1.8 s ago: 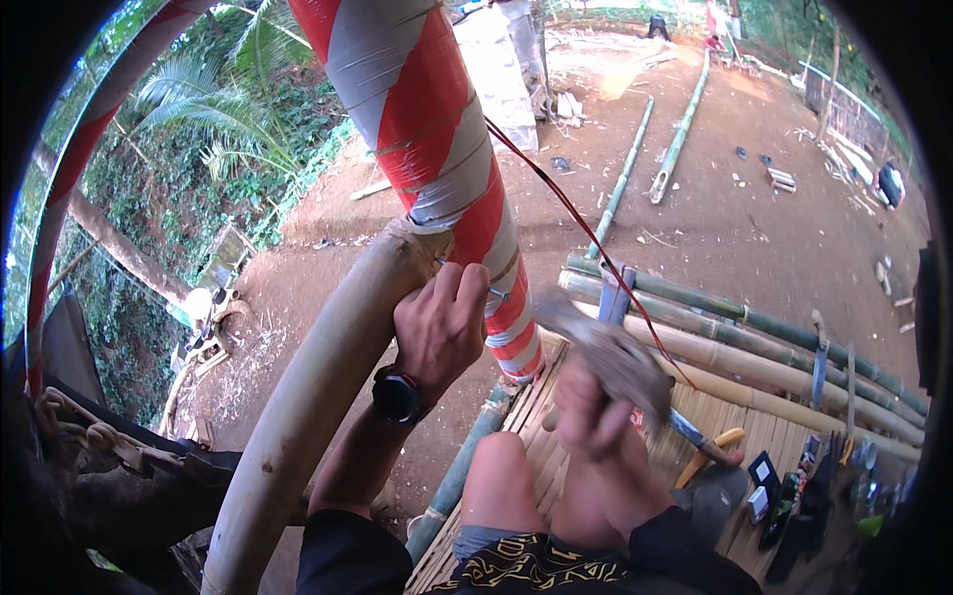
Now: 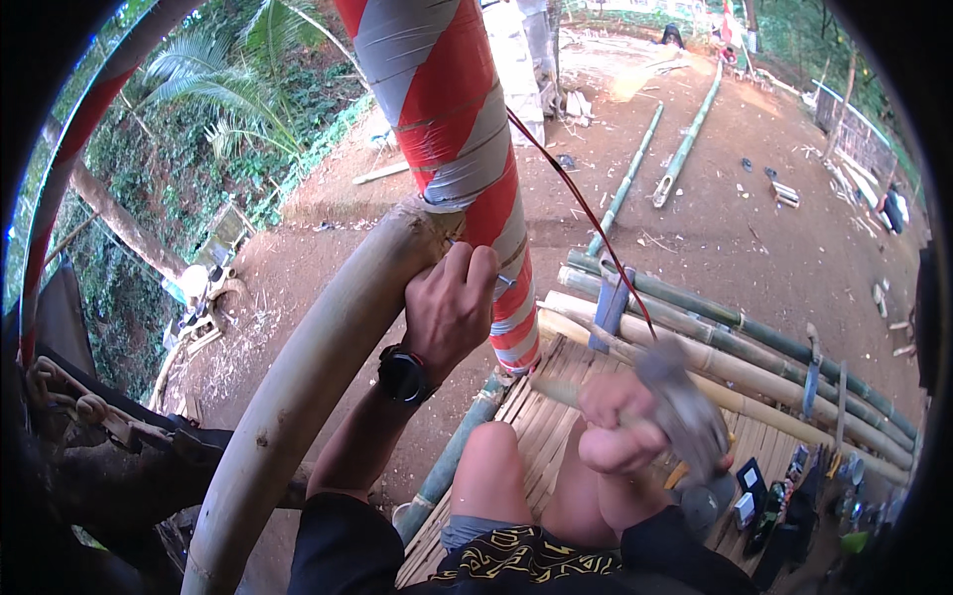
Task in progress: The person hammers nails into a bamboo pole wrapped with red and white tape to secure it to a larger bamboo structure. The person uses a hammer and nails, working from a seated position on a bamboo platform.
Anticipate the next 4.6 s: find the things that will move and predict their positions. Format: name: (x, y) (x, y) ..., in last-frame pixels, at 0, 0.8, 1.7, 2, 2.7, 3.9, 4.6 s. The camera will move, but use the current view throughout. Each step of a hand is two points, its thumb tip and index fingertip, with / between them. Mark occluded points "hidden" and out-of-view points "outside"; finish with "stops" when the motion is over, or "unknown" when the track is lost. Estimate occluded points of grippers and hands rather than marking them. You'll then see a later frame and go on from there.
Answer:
claw hammer with wooden handle: (663, 414) (632, 387) (609, 398) (559, 355) (651, 412) (563, 349) (565, 351)
long steel nail: (503, 278) (502, 284) (500, 284) (491, 284) (501, 280) (487, 278) (468, 265)
left hand: (481, 279)/(482, 272) (482, 276)/(481, 269) (478, 274)/(477, 270) (477, 277)/(476, 272) (480, 275)/(478, 271) (471, 270)/(474, 266) (498, 304)/(498, 280)
right hand: (548, 387)/(564, 379) (572, 395)/(576, 394) (549, 385)/(556, 377) (531, 371)/(543, 354) (572, 371)/(567, 379) (525, 351)/(545, 333) (554, 339)/(548, 369)

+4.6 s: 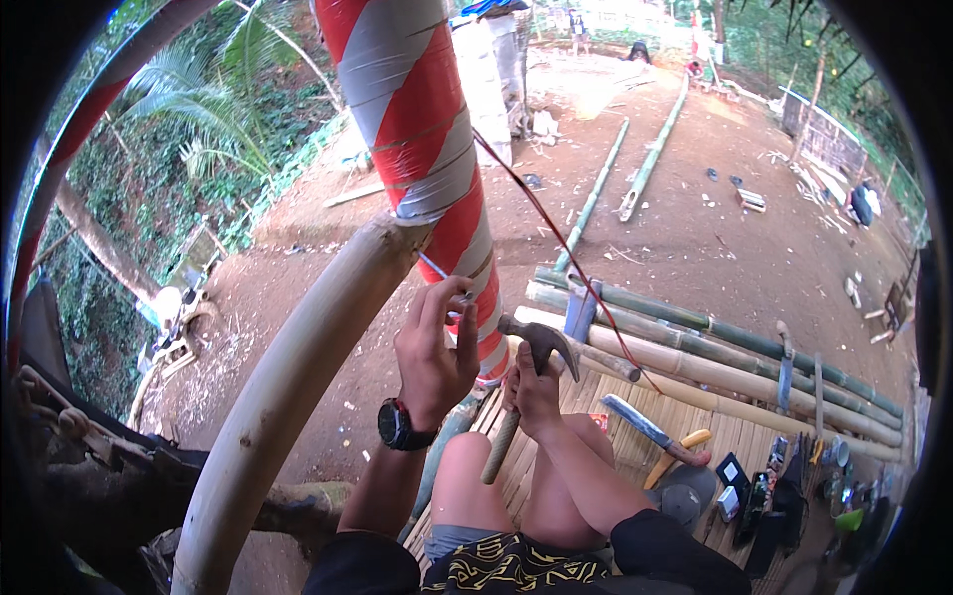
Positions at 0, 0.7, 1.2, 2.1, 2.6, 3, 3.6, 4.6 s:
claw hammer with wooden handle: (533, 354) (536, 351) (530, 351) (575, 387) (523, 349) (563, 376) (567, 371) (618, 399)
left hand: (465, 307)/(464, 284) (463, 326)/(448, 282) (428, 288)/(461, 278) (429, 264)/(448, 271) (423, 262)/(443, 264) (420, 264)/(438, 270) (426, 259)/(444, 269) (437, 259)/(460, 257)
right hand: (522, 343)/(518, 373) (526, 338)/(525, 367) (515, 347)/(510, 344) (519, 380)/(524, 367) (505, 364)/(507, 347) (503, 368)/(511, 358) (514, 372)/(531, 383) (588, 374)/(570, 392)

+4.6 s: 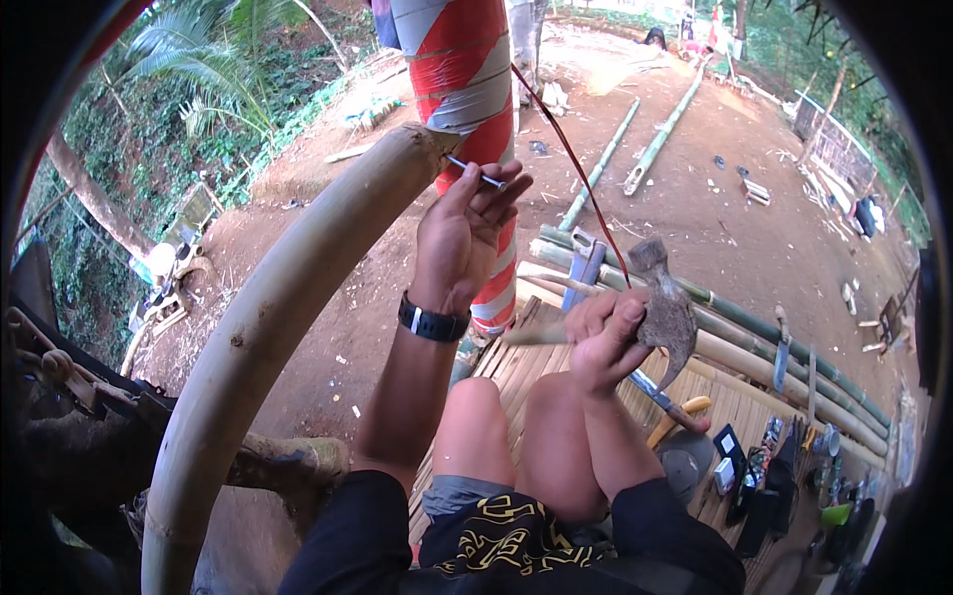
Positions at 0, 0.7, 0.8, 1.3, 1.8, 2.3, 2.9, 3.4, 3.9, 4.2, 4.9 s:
claw hammer with wooden handle: (648, 323) (570, 318) (564, 314) (527, 369) (551, 408) (592, 300) (549, 274) (566, 325) (551, 279) (534, 284) (615, 374)
left hand: (469, 169)/(493, 170) (460, 175)/(484, 164) (453, 179)/(483, 164) (464, 345)/(468, 343) (575, 433)/(572, 420) (452, 261)/(478, 267) (469, 166)/(479, 173) (467, 175)/(485, 181) (474, 170)/(495, 177) (471, 167)/(487, 174) (467, 167)/(485, 180)
right hand: (619, 292)/(597, 315) (555, 309)/(553, 316) (556, 307)/(554, 310) (509, 307)/(510, 321) (531, 346)/(538, 357) (554, 318)/(558, 328) (508, 276)/(507, 276) (505, 299)/(501, 299) (518, 296)/(515, 307) (506, 302)/(506, 308) (516, 317)/(519, 307)

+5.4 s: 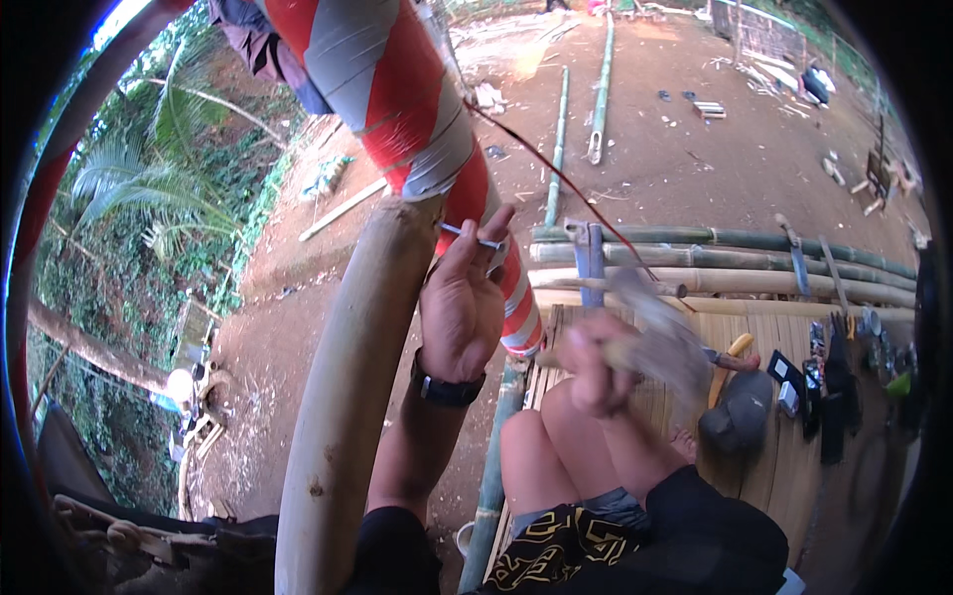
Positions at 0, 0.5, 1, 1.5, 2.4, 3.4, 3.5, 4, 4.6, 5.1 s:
claw hammer with wooden handle: (648, 348) (585, 322) (645, 335) (580, 235) (606, 228) (638, 233) (631, 237) (594, 244) (595, 241) (541, 281)
left hand: (461, 218)/(477, 227) (455, 218)/(476, 221) (460, 224)/(481, 222) (371, 437)/(353, 407) (322, 516)/(287, 470) (319, 517)/(292, 472) (320, 517)/(293, 472) (314, 513)/(286, 470) (315, 514)/(289, 466) (319, 512)/(294, 467)
right hand: (569, 332)/(569, 334) (548, 338)/(545, 325) (570, 335)/(579, 314) (596, 246)/(578, 290) (605, 238)/(582, 281) (627, 242)/(601, 282) (631, 244)/(603, 281) (597, 262)/(577, 304) (587, 256)/(574, 300) (542, 313)/(543, 352)

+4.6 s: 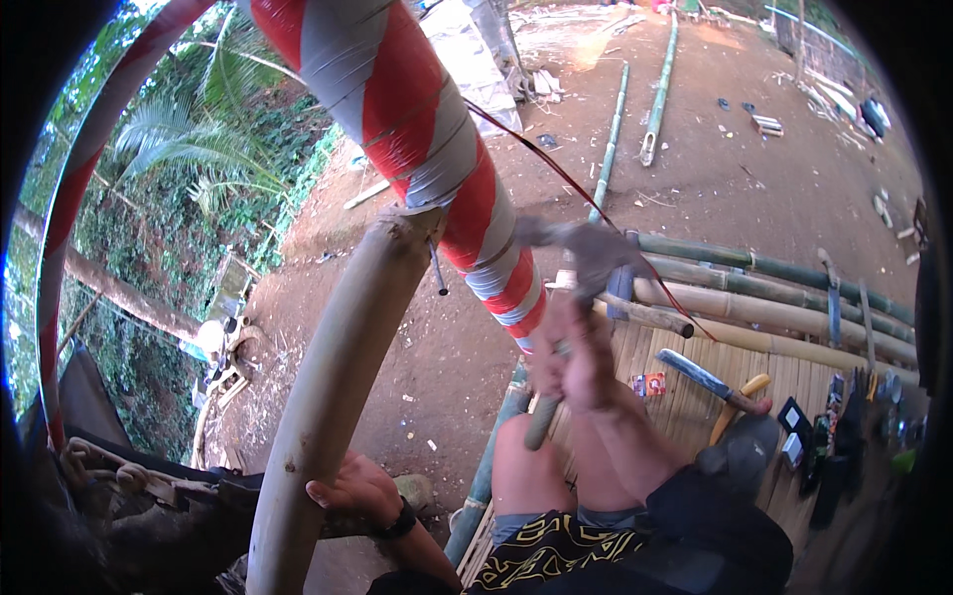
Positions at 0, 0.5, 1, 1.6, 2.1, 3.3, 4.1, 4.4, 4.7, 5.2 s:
claw hammer with wooden handle: (590, 280) (527, 313) (599, 298) (550, 331) (566, 395) (553, 377) (577, 407) (600, 430) (606, 442) (578, 358)
left hand: (299, 485)/(286, 439) (303, 484)/(290, 440) (307, 485)/(293, 444) (337, 479)/(316, 442) (236, 428)/(267, 384) (216, 442)/(303, 456) (307, 478)/(290, 421) (318, 491)/(291, 432) unknown
right hand: (576, 295)/(559, 336) (518, 348)/(520, 381) (565, 314)/(541, 353) (512, 366)/(522, 384) (507, 404)/(519, 421) (507, 365)/(515, 379) (511, 364)/(515, 378) (517, 369)/(527, 382) (523, 373)/(531, 381) (524, 354)/(527, 355)

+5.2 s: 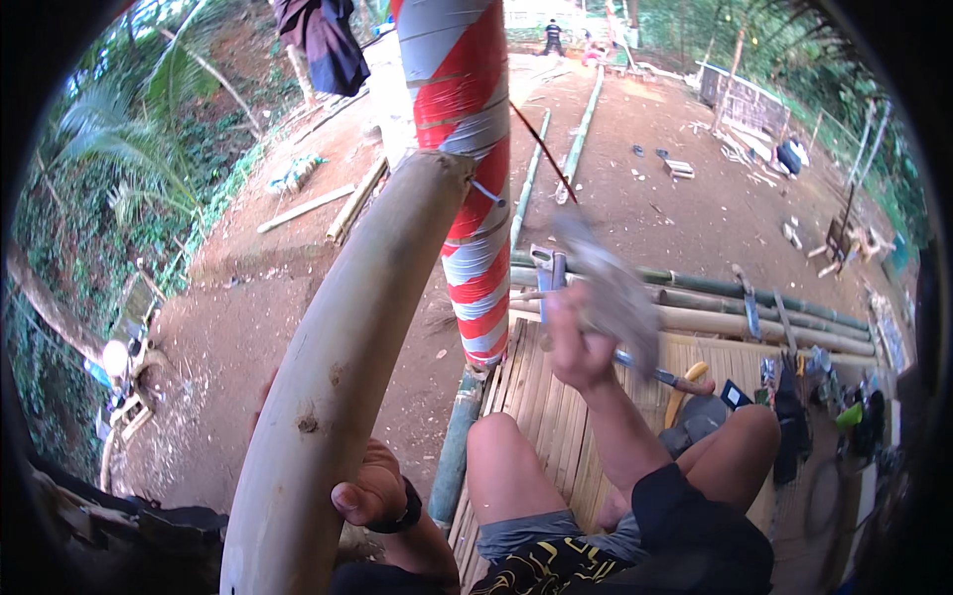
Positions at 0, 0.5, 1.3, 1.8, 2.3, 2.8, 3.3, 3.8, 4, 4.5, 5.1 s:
claw hammer with wooden handle: (608, 300) (563, 273) (567, 270) (659, 374) (644, 349) (631, 308) (638, 295) (604, 264) (549, 225) (536, 223) (514, 236)
left hand: (313, 486)/(263, 419) (316, 485)/(270, 420) (337, 514)/(280, 431) (325, 508)/(274, 435) (346, 492)/(275, 418) (354, 492)/(257, 403) (354, 500)/(269, 412) (346, 498)/(257, 408) (339, 476)/(267, 407) (341, 516)/(270, 446) (304, 500)/(251, 440)
right hand: (554, 303)/(553, 306) (531, 287)/(533, 298) (535, 298)/(545, 311) (567, 312)/(562, 324) (544, 292)/(542, 311) (559, 291)/(553, 308) (564, 281)/(564, 303) (522, 276)/(520, 287) (502, 248)/(502, 259) (516, 251)/(513, 263) (493, 251)/(495, 255)

